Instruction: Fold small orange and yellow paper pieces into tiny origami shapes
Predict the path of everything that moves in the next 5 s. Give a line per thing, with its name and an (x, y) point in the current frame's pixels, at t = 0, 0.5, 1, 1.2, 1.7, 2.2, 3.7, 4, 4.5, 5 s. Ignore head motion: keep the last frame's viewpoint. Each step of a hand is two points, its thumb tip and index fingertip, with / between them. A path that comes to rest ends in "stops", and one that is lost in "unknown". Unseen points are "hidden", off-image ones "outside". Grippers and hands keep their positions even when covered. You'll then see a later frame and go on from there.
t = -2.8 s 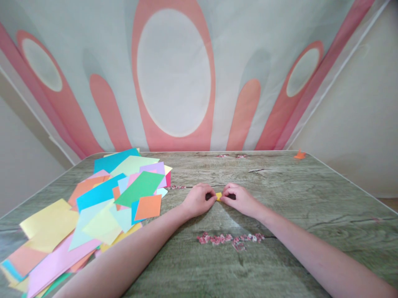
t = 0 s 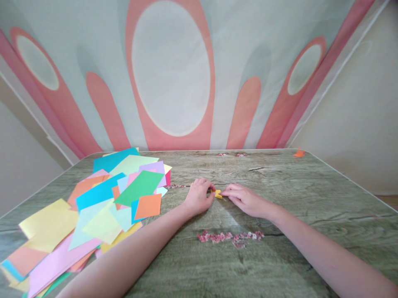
left hand: (213, 193)/(213, 192) (213, 193)/(213, 192) (213, 194)/(212, 184) (213, 194)/(212, 181) (214, 194)/(211, 179) (208, 191)/(211, 181) (211, 199)/(222, 195) (214, 198)/(223, 195) (218, 200)/(222, 196) (217, 197)/(219, 198)
right hand: (229, 197)/(218, 197) (229, 201)/(216, 199) (227, 202)/(217, 200) (228, 203)/(219, 202) (230, 204)/(220, 203) (228, 204)/(219, 202) (229, 194)/(220, 190) (231, 192)/(221, 189) (225, 195)/(220, 194) (222, 192)/(221, 195)

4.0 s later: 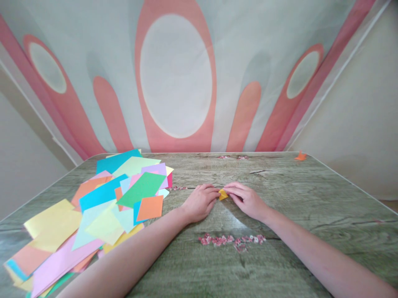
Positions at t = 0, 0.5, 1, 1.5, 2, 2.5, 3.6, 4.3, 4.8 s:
left hand: (216, 200)/(225, 197) (220, 202)/(224, 198) (218, 199)/(220, 200) (218, 195)/(217, 198) (218, 195)/(218, 197) (218, 197)/(216, 197) (217, 203)/(223, 199) (219, 210)/(223, 199) (226, 216)/(224, 199)
right hand: (233, 194)/(223, 192) (227, 197)/(221, 196) (223, 194)/(223, 198) stops

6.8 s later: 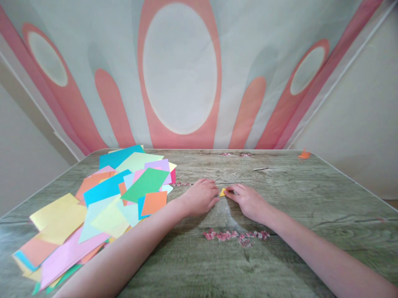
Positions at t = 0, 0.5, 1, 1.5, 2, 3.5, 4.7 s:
left hand: (220, 201)/(222, 197) (214, 201)/(224, 198) (219, 202)/(222, 200) (211, 194)/(221, 194) (215, 199)/(226, 195) (215, 204)/(229, 198) (218, 204)/(227, 199)
right hand: (232, 199)/(223, 194) (232, 198)/(223, 194) (232, 199)/(223, 194) (234, 199)/(224, 194) (227, 194)/(225, 194) (227, 192)/(229, 194) (237, 190)/(228, 188)

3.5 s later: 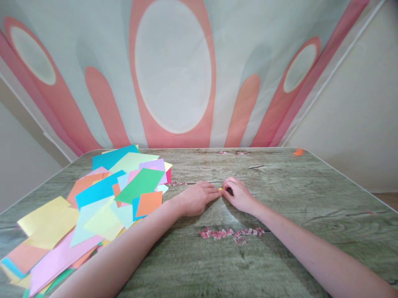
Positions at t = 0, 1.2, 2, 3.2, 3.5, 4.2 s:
small folded yellow paper: (221, 190) (222, 191) (219, 193) (216, 194) stops
left hand: (210, 203)/(224, 197) (213, 203)/(222, 198) (211, 201)/(215, 203) (215, 198)/(218, 192) (213, 197)/(214, 199) (214, 194)/(215, 195)
right hand: (223, 191)/(225, 193) (232, 189)/(223, 187) (228, 196)/(219, 194) (217, 199)/(217, 192) (217, 198)/(216, 197) (219, 197)/(221, 200)

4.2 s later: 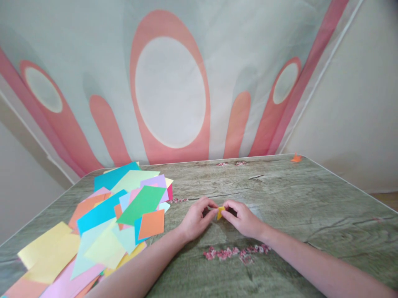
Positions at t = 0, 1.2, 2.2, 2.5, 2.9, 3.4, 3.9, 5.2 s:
small folded yellow paper: (220, 212) (222, 214) (221, 206) (218, 192) (214, 196) (214, 201) (215, 196) (215, 196)
left hand: (217, 210)/(218, 211) (220, 214)/(218, 217) (218, 204)/(218, 207) (215, 191)/(215, 193) (212, 194)/(212, 196) (215, 196)/(214, 197) (214, 195)/(215, 194) (213, 195)/(215, 190)
right hand: (222, 213)/(224, 216) (224, 218)/(222, 203) (226, 207)/(222, 205) (220, 193)/(218, 192) (218, 196)/(218, 195) (215, 199)/(216, 196) (219, 194)/(219, 192) (219, 195)/(217, 193)

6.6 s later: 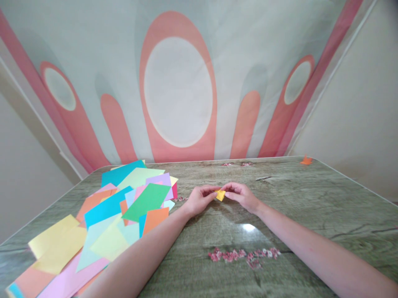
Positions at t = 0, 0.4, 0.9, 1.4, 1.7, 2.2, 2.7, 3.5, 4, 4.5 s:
left hand: (219, 194)/(221, 190) (219, 195)/(221, 190) (219, 196)/(222, 190) (220, 197)/(222, 190) (221, 199)/(222, 189) (221, 199)/(222, 189) (221, 199)/(221, 190) (218, 200)/(219, 198) stops

